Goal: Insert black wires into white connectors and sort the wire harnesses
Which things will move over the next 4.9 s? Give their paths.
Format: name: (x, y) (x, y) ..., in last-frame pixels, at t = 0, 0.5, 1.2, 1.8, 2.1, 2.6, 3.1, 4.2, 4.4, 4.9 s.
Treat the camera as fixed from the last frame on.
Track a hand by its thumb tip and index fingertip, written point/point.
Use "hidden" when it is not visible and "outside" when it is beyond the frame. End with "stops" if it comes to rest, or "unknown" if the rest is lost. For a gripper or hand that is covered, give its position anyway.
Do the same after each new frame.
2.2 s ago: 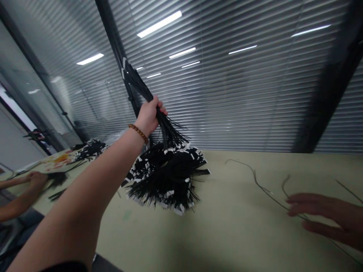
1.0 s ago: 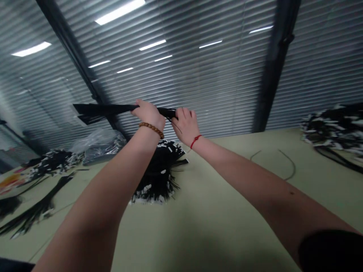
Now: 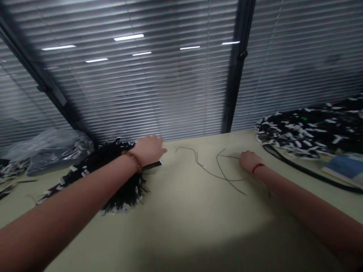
bunch of loose thin black wires: (221, 175) (213, 171) (156, 163) (154, 166) (211, 159) (161, 158) (172, 148) (168, 183) (174, 179) (187, 147)
left hand: (167, 147)/(164, 146) (207, 176)/(206, 172) (139, 154)/(146, 156) (128, 145)/(129, 149) (108, 138)/(108, 142) (163, 159)/(161, 167) (166, 181)/(166, 194) (160, 183)/(163, 190) (164, 187)/(169, 188) (165, 188)/(168, 191)
right hand: (234, 158)/(237, 154) (218, 166)/(220, 162) (155, 162)/(159, 166) (153, 165)/(157, 169) (190, 138)/(195, 144) (137, 140)/(140, 150) (177, 95)/(172, 103) (161, 160)/(172, 166) (160, 166)/(166, 170) (190, 121)/(189, 124)

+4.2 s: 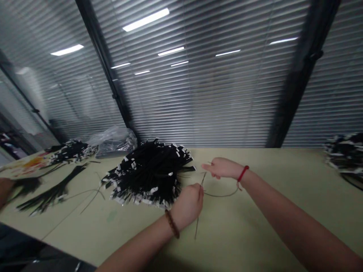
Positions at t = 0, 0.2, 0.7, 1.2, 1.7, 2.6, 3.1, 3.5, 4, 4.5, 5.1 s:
bunch of loose thin black wires: (205, 190) (212, 188) (232, 158) (248, 162) (224, 167) (215, 186) (207, 178) (205, 176) (229, 167) (237, 163) (241, 164)
left hand: (200, 188)/(202, 196) (204, 194)/(208, 196) (205, 195)/(207, 199) (194, 179)/(197, 188) (200, 179)/(201, 184) (103, 180)/(102, 177) (80, 158)/(78, 156) (205, 195)/(207, 201) (222, 207)/(221, 215) (227, 166)/(219, 172) (247, 169)/(239, 183)
right hand: (201, 165)/(212, 174) (199, 171)/(204, 177) (243, 130)/(239, 133) (234, 147)/(237, 146) (217, 150)/(214, 155) (208, 166)/(213, 184) (195, 160)/(203, 170) (201, 149)/(194, 157) (234, 134)/(235, 141) (235, 135)/(237, 143) (257, 125)/(249, 123)

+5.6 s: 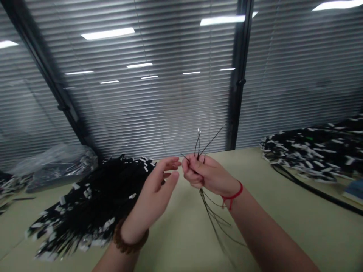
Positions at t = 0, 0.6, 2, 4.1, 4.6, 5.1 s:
bunch of loose thin black wires: (201, 189) (188, 206) hidden outside outside (17, 217)
large bunch of black wire harnesses: (99, 198) (99, 198) (99, 198) (99, 198) (99, 198) (114, 197)
left hand: (183, 171)/(185, 161) (186, 161)/(194, 166) unknown
right hand: (188, 156)/(185, 171) (169, 179)/(172, 198) (182, 166)/(185, 174) (192, 212)/(189, 208) (193, 206)/(190, 207) (152, 169)/(152, 170)

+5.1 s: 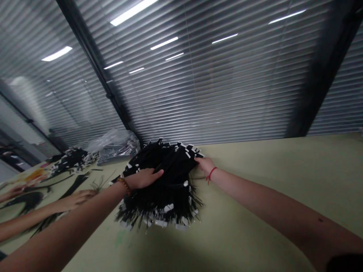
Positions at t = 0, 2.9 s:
large bunch of black wire harnesses: (163, 180) (233, 144)
right hand: (193, 155)/(193, 156) (226, 144)/(224, 132)

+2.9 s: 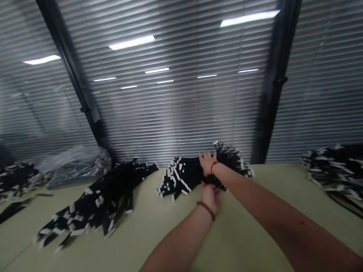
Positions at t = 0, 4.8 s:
right hand: (198, 168)/(197, 156) outside/(181, 258)

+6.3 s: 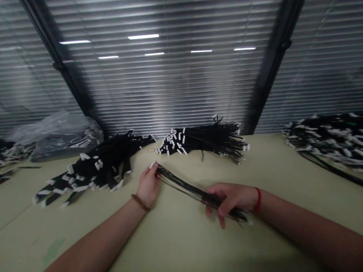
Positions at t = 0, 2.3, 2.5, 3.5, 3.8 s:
small black wire harness with white connectors: (199, 194) (264, 89) (264, 92) (227, 138) (230, 136)
left hand: (157, 161)/(158, 163) (180, 85)/(172, 91) (205, 126)/(206, 121) (218, 115)/(214, 122) (214, 114)/(210, 122)
right hand: (220, 215)/(204, 204) outside/(348, 72) (325, 72)/(358, 68) (222, 110)/(225, 114) (214, 112)/(217, 115)

